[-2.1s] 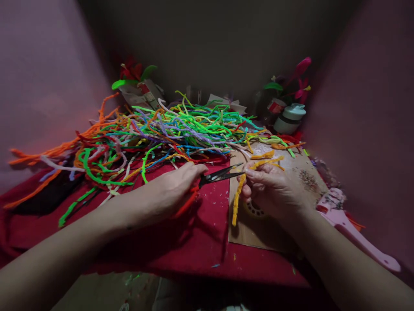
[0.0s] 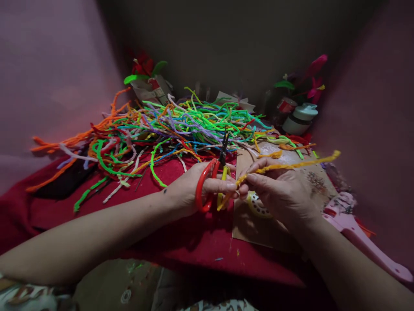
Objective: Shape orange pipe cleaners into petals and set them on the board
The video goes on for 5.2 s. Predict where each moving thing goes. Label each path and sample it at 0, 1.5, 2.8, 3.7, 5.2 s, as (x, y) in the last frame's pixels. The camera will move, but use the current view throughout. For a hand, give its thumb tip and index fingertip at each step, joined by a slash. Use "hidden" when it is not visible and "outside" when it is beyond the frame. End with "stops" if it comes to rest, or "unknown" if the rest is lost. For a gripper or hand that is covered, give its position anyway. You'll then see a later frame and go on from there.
red and yellow handled scissors: (219, 170) (211, 168) (220, 179) (208, 160) (195, 167)
yellow-orange pipe cleaner: (278, 168) (277, 168) (321, 177) (274, 170) (260, 162)
left hand: (241, 187)/(242, 175) (230, 184)/(227, 163) (214, 189)/(217, 185) (228, 174)/(222, 163) (194, 169)/(197, 165)
right hand: (250, 175)/(251, 173) (245, 176)/(246, 176) (261, 163)/(264, 162) (247, 173)/(249, 174) (251, 169)/(252, 172)

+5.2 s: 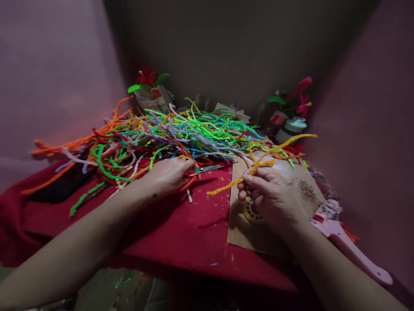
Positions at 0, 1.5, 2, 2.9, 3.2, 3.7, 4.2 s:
red and yellow handled scissors: (193, 174) (181, 173) stops
yellow-orange pipe cleaner: (254, 169) (260, 163) (245, 165) (230, 163) (239, 155) (232, 159) (232, 157)
left hand: (192, 175)/(195, 172) (236, 151)/(239, 153) (256, 153)/(250, 158) (239, 139)/(234, 154) (245, 162)/(244, 151) (245, 163)/(242, 169) (246, 164)/(238, 172)
right hand: (245, 176)/(247, 179) (261, 163)/(251, 162) (239, 187)/(249, 203) (236, 184)/(234, 187) (244, 175)/(240, 180) (243, 177)/(239, 178) (245, 176)/(237, 185)

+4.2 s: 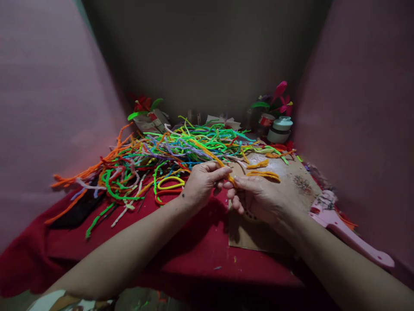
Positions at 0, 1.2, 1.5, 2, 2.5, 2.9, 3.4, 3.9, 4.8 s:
yellow-orange pipe cleaner: (221, 165) (221, 167) (222, 167) (222, 167) (222, 164) (223, 170) (228, 174) (229, 177) (227, 189)
left hand: (233, 169)/(228, 177) (232, 171)/(226, 177) (233, 172)/(226, 177) (232, 171)/(225, 177) (232, 171)/(226, 177) (230, 170)/(221, 175) (234, 174)/(227, 178) (234, 174)/(228, 182) (226, 186)/(227, 190)
right hand: (233, 180)/(228, 189) (229, 189)/(229, 192) (229, 193)/(228, 193) (230, 190)/(227, 192) (228, 187)/(230, 193) (230, 184)/(228, 190) (229, 186)/(228, 191) (231, 187)/(231, 192) (234, 190)/(239, 198)

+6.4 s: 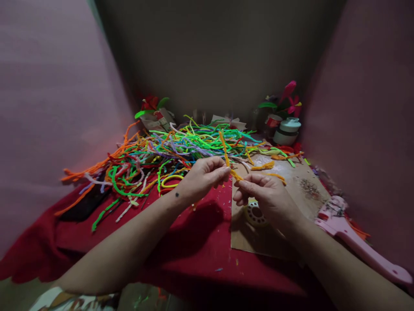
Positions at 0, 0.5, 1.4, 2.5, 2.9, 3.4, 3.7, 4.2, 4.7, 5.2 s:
yellow-orange pipe cleaner: (230, 169) (233, 181) (234, 185) (234, 187) (234, 187) (234, 193) (243, 180) (240, 177) (243, 184) (243, 180)
left hand: (232, 170)/(227, 177) (233, 182)/(229, 188) (234, 181)/(233, 186) (235, 175)/(226, 184) (237, 178)/(229, 189) (241, 181)/(233, 188) (243, 180)/(237, 182) (240, 187)/(240, 193) (244, 194)/(242, 199) (241, 190)/(241, 196)
right hand: (240, 180)/(240, 190) (244, 180)/(235, 169) (232, 188)/(233, 194) (228, 194)/(234, 210) (228, 194)/(231, 203) (231, 188)/(230, 197) (239, 179)/(243, 186) (239, 183)/(240, 181) (240, 179)/(237, 180) (239, 186)/(235, 187)

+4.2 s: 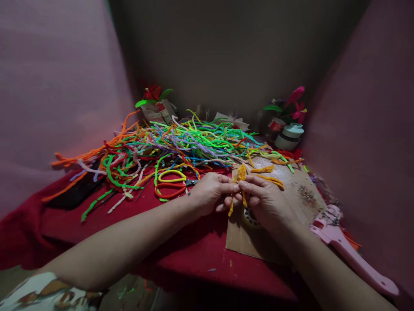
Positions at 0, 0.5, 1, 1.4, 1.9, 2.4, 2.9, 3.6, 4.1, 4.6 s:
yellow-orange pipe cleaner: (241, 179) (244, 187) (245, 182) (242, 184) (250, 184) (251, 187) (248, 192) (254, 206) (243, 187) (243, 188)
left hand: (241, 189)/(240, 195) (245, 196)/(242, 201) (241, 192)/(241, 199) (242, 193)/(242, 198) (243, 183)/(247, 183) (248, 196)/(253, 198) (237, 189)/(237, 191) (243, 200)/(249, 203) (244, 195)/(243, 173) (244, 198)/(241, 193)
right hand: (240, 185)/(241, 183) (242, 181)/(238, 182) (239, 188)/(236, 189) (239, 188)/(238, 191) (251, 173)/(248, 173) (251, 174)/(247, 175) (244, 179)/(244, 182) (243, 179)/(242, 189) (245, 181)/(244, 187) (246, 181)/(243, 183)

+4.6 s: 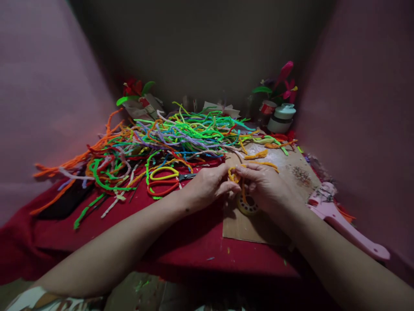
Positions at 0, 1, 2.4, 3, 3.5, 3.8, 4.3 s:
yellow-orange pipe cleaner: (234, 176) (238, 175) (230, 161) (230, 164) (231, 178) (233, 177) (234, 176)
left hand: (236, 186)/(233, 181) (240, 183)/(237, 186) (230, 175)/(230, 173) (228, 173)/(231, 172) (229, 182)/(232, 184) (226, 181)/(227, 185) (219, 184)/(222, 188)
right hand: (236, 169)/(234, 171) (238, 164)/(236, 168) (237, 165)/(238, 168) (232, 171)/(238, 180) (234, 165)/(232, 173) (237, 163)/(236, 172) (239, 163)/(239, 169)

